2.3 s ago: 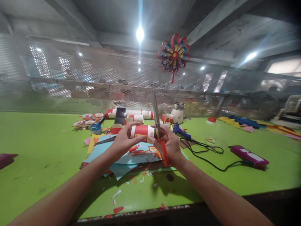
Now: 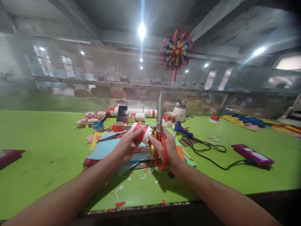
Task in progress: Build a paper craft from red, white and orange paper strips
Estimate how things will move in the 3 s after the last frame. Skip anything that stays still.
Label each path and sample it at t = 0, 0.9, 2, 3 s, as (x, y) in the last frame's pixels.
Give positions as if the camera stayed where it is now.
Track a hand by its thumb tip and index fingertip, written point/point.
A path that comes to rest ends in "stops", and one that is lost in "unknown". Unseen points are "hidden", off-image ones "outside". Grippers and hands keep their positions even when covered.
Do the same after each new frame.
red and white paper cup: (142, 133) (116, 112) (122, 115) (123, 116)
large red-handled scissors: (160, 134) (152, 141) stops
left hand: (144, 128)/(144, 128) (116, 111)/(119, 108) (123, 114)/(127, 110) (125, 116)/(128, 112)
right hand: (148, 136)/(151, 129) (145, 143)/(144, 143) (145, 141)/(146, 148) (144, 141)/(144, 145)

